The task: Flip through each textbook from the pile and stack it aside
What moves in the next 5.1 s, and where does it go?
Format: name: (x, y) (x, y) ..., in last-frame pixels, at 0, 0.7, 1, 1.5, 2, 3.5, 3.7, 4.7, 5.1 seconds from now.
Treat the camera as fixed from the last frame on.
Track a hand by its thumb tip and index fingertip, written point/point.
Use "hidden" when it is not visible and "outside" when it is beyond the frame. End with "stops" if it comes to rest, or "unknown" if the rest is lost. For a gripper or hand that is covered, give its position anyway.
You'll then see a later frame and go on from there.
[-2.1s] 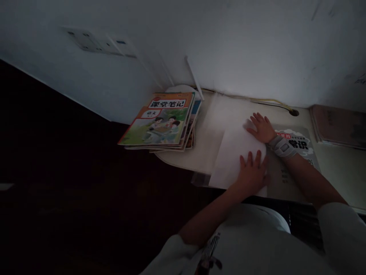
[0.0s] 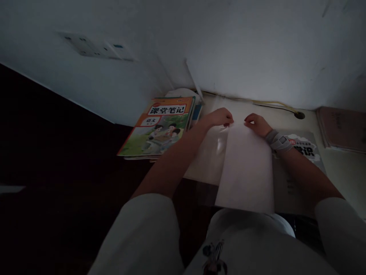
white encyclopedia book with cartoon cover: (256, 167) (265, 169) (264, 168) (261, 169) (263, 169) (299, 171) (297, 171) (295, 170) (293, 170)
left hand: (231, 122)/(229, 126) (273, 173)/(273, 159) (270, 174)/(270, 159) unknown
right hand: (244, 122)/(244, 125) (261, 136)/(260, 124) (259, 138)/(259, 126) (249, 132)/(248, 123) (236, 142)/(239, 127) (330, 150)/(328, 128) (325, 160)/(323, 139) (291, 224)/(289, 188) (276, 213)/(277, 181)

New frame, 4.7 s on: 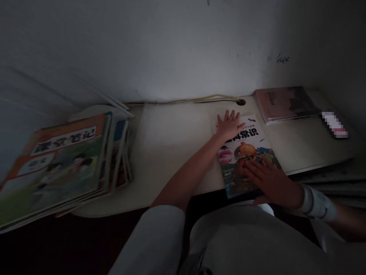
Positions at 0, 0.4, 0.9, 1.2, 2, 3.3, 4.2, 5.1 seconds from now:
white encyclopedia book with cartoon cover: (247, 154) (246, 155) (249, 175) (250, 176) (254, 159) (245, 154) (244, 154) (244, 158)
left hand: (244, 126)/(238, 116) (252, 126)/(247, 116) (237, 136)/(230, 136) (241, 132)/(237, 131) (218, 130)/(220, 130) (248, 167)/(245, 150) (247, 145)/(245, 132) (208, 135)/(208, 137)
right hand: (252, 205)/(244, 173) (237, 203)/(232, 172) (279, 165)/(283, 160) (291, 168)/(297, 173) (281, 130)/(279, 131) (244, 163)/(240, 144) (238, 148)/(236, 132) (259, 140)/(260, 130)

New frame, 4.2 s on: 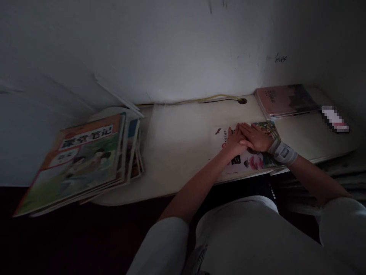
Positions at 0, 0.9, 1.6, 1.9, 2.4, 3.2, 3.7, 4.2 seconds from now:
white encyclopedia book with cartoon cover: (246, 148) (247, 153) (246, 151) (247, 150) (247, 152) (247, 155) stops
left hand: (248, 140)/(247, 128) (211, 132)/(211, 134) (213, 125)/(210, 117) (235, 125)/(236, 125) (234, 125)/(228, 132) (212, 132)/(207, 139) (240, 127)/(242, 130) (241, 128)/(242, 128)
right hand: (240, 142)/(238, 128) (260, 135)/(261, 126) (251, 128)/(250, 125) (253, 122)/(252, 125) (262, 122)/(268, 126) (269, 125)/(270, 130) (251, 127)/(251, 128) (247, 126)/(247, 126)

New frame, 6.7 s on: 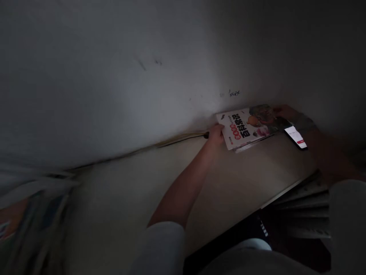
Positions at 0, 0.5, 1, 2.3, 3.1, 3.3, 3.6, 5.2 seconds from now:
white encyclopedia book with cartoon cover: (250, 126) (248, 127) hidden (246, 132) stops
orange and green Chinese textbook: (9, 229) (9, 229) (9, 229) (9, 229) (9, 229) (9, 229) (9, 229) (162, 215)
clear plastic book cover sheet: hidden hidden (173, 196) (156, 213) (172, 202) (177, 197) (179, 198) (175, 208)
left hand: (226, 125)/(225, 121) (229, 132)/(228, 123) (216, 150)/(218, 140) (61, 271)/(62, 262) (181, 221)/(174, 198) (199, 212)/(193, 192) (187, 221)/(181, 201) (174, 231)/(183, 228)

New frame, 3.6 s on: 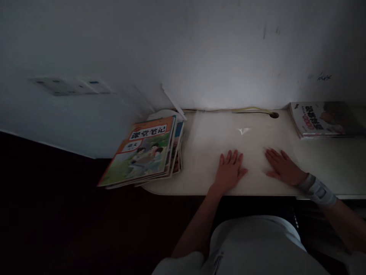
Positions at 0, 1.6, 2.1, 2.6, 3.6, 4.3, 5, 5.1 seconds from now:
orange and green Chinese textbook: (141, 150) (250, 150) (253, 158) (260, 153) (248, 156) (249, 158) (252, 159) (254, 159)
clear plastic book cover sheet: (243, 151) (251, 153) (251, 153) hidden hidden hidden hidden hidden
left hand: (247, 169)/(243, 155) (255, 166)/(255, 169) (257, 167)/(255, 174) (216, 161)/(219, 163) (274, 180)/(276, 173) (278, 181)/(282, 173) (285, 182)/(288, 174) (285, 185)/(289, 177)
right hand: (267, 173)/(264, 153) (267, 166)/(264, 145) (271, 161)/(263, 154) (299, 149)/(299, 154) (290, 169)/(296, 158) (297, 168)/(295, 158) stops

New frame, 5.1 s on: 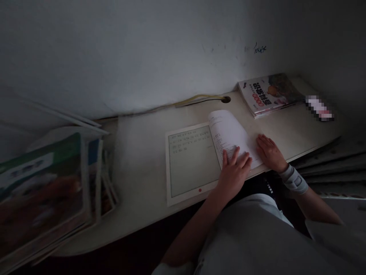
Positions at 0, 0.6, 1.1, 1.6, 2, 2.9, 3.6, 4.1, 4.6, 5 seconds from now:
left hand: (249, 170)/(252, 161) (248, 161)/(246, 146) (237, 130)/(232, 122) (223, 116)/(222, 109) (213, 127)/(208, 120) (227, 151)/(217, 135) (209, 148)/(204, 136) (156, 162)/(158, 157) (165, 167)/(168, 155) (159, 168)/(163, 157)
right hand: (257, 148)/(255, 139) (253, 152)/(254, 140) (253, 152)/(254, 141) (226, 168)/(225, 146) (213, 178)/(212, 152) (256, 141)/(253, 129) (230, 180)/(219, 158) (218, 186)/(212, 163) (202, 181)/(200, 156) (204, 181)/(199, 154)

